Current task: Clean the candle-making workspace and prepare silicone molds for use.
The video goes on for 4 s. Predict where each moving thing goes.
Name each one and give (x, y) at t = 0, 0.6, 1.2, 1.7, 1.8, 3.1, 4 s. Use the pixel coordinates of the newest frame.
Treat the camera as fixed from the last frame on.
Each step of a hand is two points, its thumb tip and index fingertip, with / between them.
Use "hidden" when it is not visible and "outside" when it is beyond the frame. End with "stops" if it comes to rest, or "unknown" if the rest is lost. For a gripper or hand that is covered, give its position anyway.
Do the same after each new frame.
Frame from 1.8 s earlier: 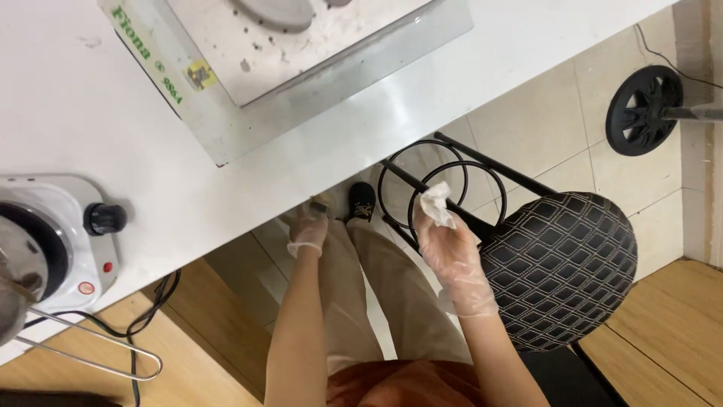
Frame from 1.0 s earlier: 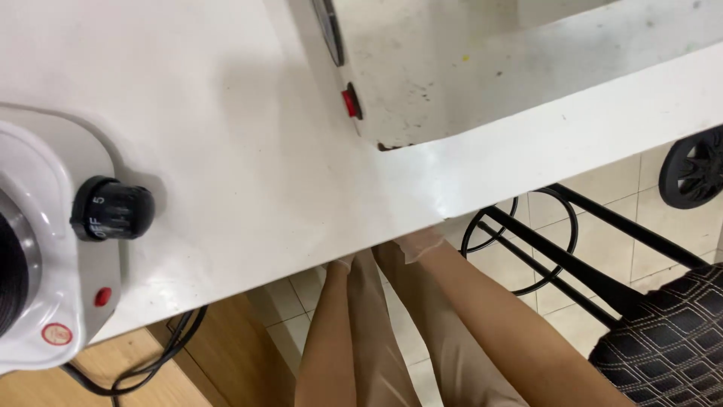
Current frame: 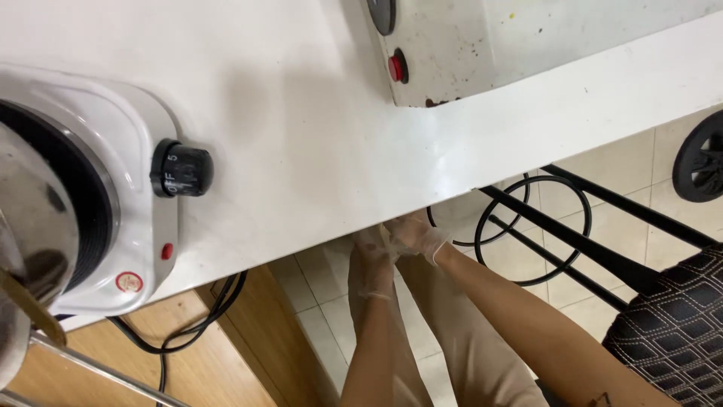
left hand: (296, 272)/(309, 250) (367, 230)/(360, 213) (381, 237)/(370, 216) (378, 286)/(381, 276) (379, 316)/(382, 303) outside unknown
right hand: (388, 213)/(387, 198) (371, 216)/(368, 205) (388, 214)/(382, 209) (449, 283)/(438, 271) (466, 307)/(449, 288) unknown

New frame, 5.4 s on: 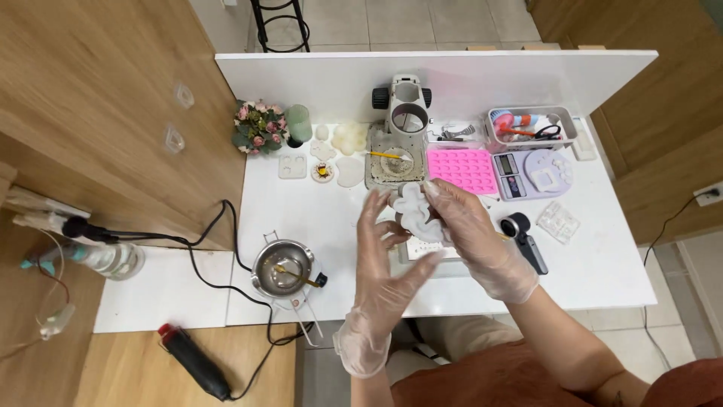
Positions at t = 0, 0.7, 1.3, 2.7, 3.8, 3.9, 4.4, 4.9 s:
white flower-shaped silicone mold: (417, 213) (499, 238) (488, 252) (490, 267) (479, 263) (472, 253) (458, 243) (474, 219)
left hand: (436, 247)/(373, 187) (485, 227)/(485, 229) (466, 240)/(476, 244) (473, 252)/(466, 247) (469, 253)/(464, 244) (458, 256)/(449, 237) (458, 251)/(453, 233) (505, 254)/(452, 232)
right hand: (431, 189)/(411, 198) (517, 216)/(496, 228) (517, 231)/(486, 237) (507, 239)/(491, 250) (502, 241)/(474, 253) (501, 233)/(470, 248) (501, 232)/(468, 238) (506, 211)/(481, 221)

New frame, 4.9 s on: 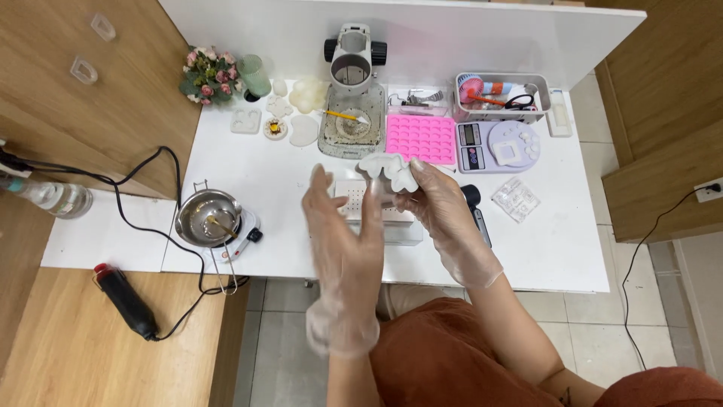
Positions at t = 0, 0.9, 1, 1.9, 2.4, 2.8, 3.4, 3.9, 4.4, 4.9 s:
white flower-shaped silicone mold: (387, 171) (370, 175) (364, 185) (356, 211) (368, 216) (370, 213) (368, 212) (377, 210) (348, 196) (361, 195)
left hand: (378, 191)/(336, 170) (364, 196)/(334, 174) (340, 201)/(344, 167) (378, 223)/(345, 162) (389, 232)/(367, 166) (393, 226)/(370, 168) (365, 208)/(376, 178) (368, 201)/(388, 178) (338, 197)/(338, 179) (358, 201)/(345, 180)
right hand: (417, 162)/(397, 174) (411, 174)/(394, 164) (397, 197)/(393, 168) (408, 226)/(407, 187) (396, 215)/(393, 204) (391, 208)/(398, 206) (389, 223)/(385, 205) (389, 210)/(391, 200) (369, 197)/(363, 179) (378, 185)/(369, 181)

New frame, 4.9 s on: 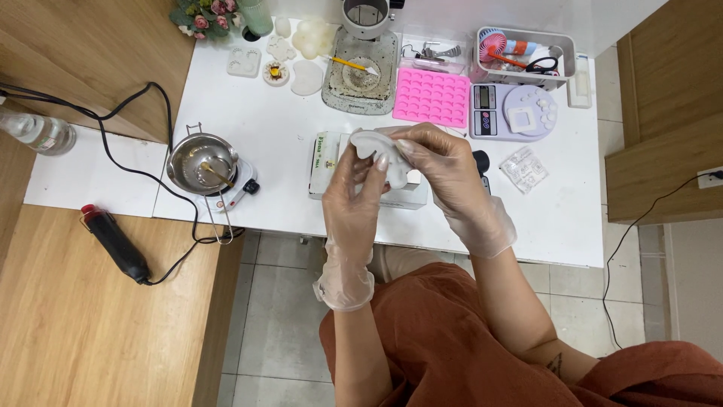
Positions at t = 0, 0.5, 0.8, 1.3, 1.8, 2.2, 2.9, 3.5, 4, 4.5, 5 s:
white flower-shaped silicone mold: (382, 156) (392, 157) (392, 159) (396, 166) (395, 169) (405, 169) (402, 166) (397, 171) (388, 167) (379, 157) (362, 145)
left hand: (378, 163)/(365, 138) (386, 163)/(367, 137) (385, 164)/(369, 135) (386, 158)/(379, 128) (383, 161)/(381, 130) (397, 165)/(390, 153) (397, 165)/(390, 152) (396, 166)/(388, 153) (388, 165)/(382, 140) (371, 159)/(358, 134) (363, 154)/(324, 116)
right hand: (403, 147)/(392, 141) (414, 136)/(400, 147) (415, 138)/(398, 148) (410, 143)/(400, 158) (408, 143)/(394, 150) (409, 147)/(402, 158) (412, 138)/(399, 154) (409, 145)/(398, 162) (410, 135)/(399, 129) (412, 136)/(403, 144) (403, 144)/(386, 138)

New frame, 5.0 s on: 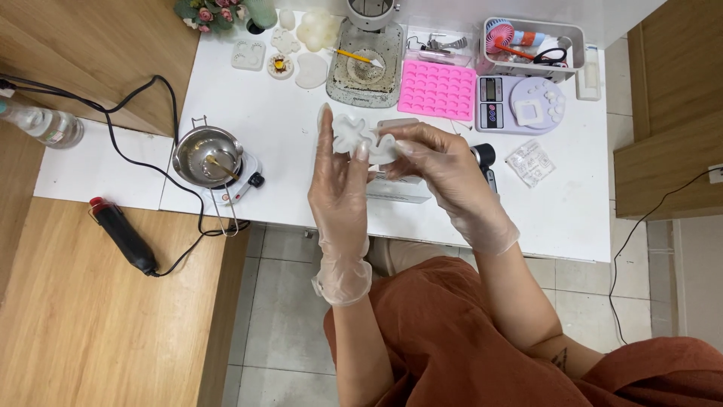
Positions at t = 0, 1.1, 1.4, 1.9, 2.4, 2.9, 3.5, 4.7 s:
white flower-shaped silicone mold: (361, 140) (365, 140) (365, 138) (359, 137) (377, 144) (380, 147) (381, 146) (400, 138)
left hand: (362, 150)/(323, 111) (389, 156)/(336, 102) (389, 155)/(336, 102) (379, 150)/(322, 110) (374, 154)/(329, 113) (372, 156)/(354, 124) (369, 154)/(353, 124) (385, 150)/(381, 145)
right hand: (403, 140)/(386, 133) (401, 141)/(393, 150) (400, 140)/(393, 152) (411, 122)/(386, 136) (392, 150)/(384, 153) (385, 162)/(382, 167) (389, 157)/(385, 164) (417, 134)/(404, 137)

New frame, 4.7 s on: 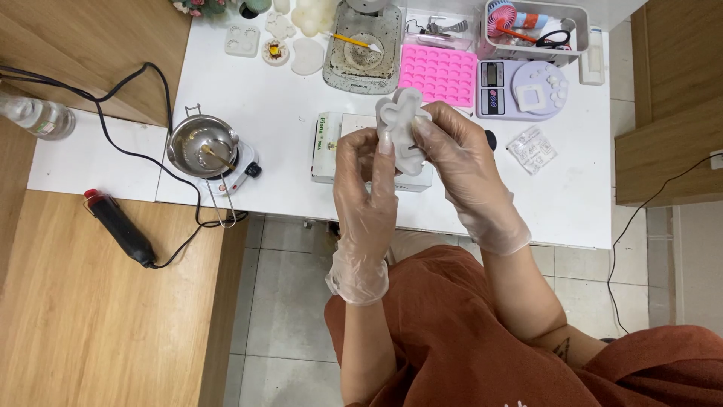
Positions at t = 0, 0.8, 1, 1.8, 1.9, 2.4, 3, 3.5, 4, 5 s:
white flower-shaped silicone mold: (402, 129) (398, 146) (398, 148) (399, 150) (400, 155) (390, 160) (396, 162) (399, 164) (407, 170) (400, 161)
left hand: (386, 142)/(383, 136) (374, 142)/(384, 143) (371, 141)/(384, 144) (374, 140)/(383, 148) (373, 142)/(383, 153) (354, 140)/(375, 156) (369, 141)/(383, 152) (371, 139)/(385, 161) (385, 143)/(391, 160) (376, 145)/(391, 157)
right hand: (419, 124)/(406, 128) (412, 139)/(398, 143) (412, 139)/(399, 147) (418, 123)/(406, 137) (418, 127)/(407, 139) (413, 130)/(401, 144) (413, 138)/(404, 139) (413, 144)/(408, 146) (420, 149)/(414, 144) (422, 148)/(410, 144)

